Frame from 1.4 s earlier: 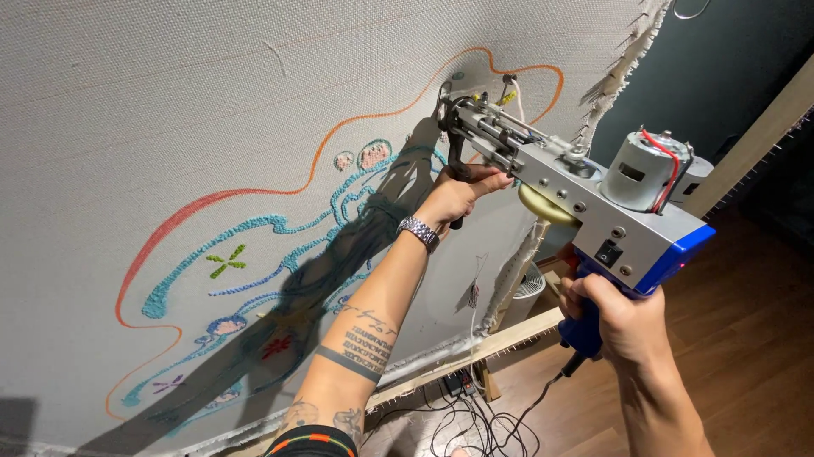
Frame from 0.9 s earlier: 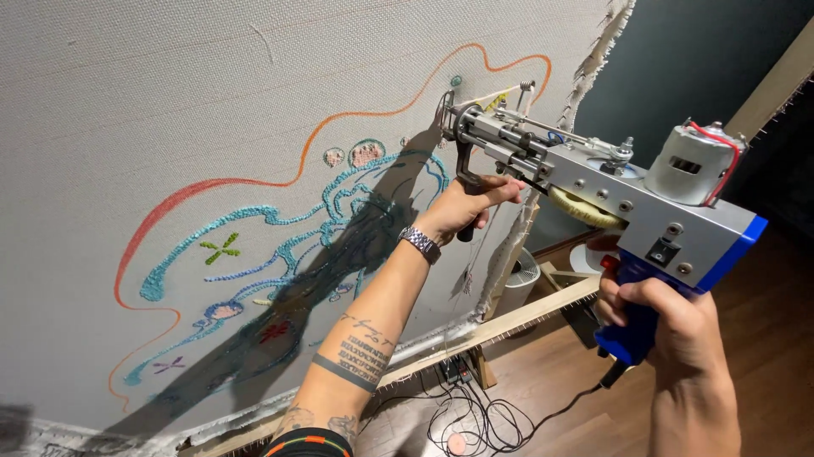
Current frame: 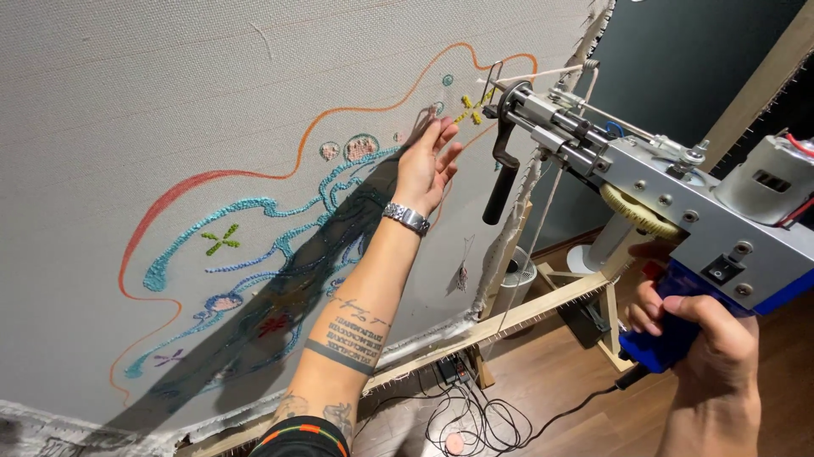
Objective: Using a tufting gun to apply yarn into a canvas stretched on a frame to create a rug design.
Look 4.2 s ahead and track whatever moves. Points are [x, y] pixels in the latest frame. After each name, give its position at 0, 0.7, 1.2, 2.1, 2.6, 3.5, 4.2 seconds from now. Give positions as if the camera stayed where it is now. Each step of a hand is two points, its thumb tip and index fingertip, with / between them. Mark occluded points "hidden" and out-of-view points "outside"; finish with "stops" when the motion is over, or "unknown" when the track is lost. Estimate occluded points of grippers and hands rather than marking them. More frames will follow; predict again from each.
silver and blue tufting gun: [668, 203] [633, 224] [631, 222] [652, 229] [660, 226] [639, 208] [611, 202]
left hand: [437, 122]/[449, 121] [524, 195]/[529, 206] [515, 198]/[519, 204] [528, 208]/[534, 210] [533, 212]/[534, 219] [519, 197]/[523, 200] [511, 183]/[511, 190]
right hand: [671, 304]/[670, 283] [642, 305]/[638, 284] [628, 296]/[641, 287] [662, 315]/[669, 278] [670, 315]/[668, 287] [642, 297]/[633, 262] [606, 281]/[591, 248]

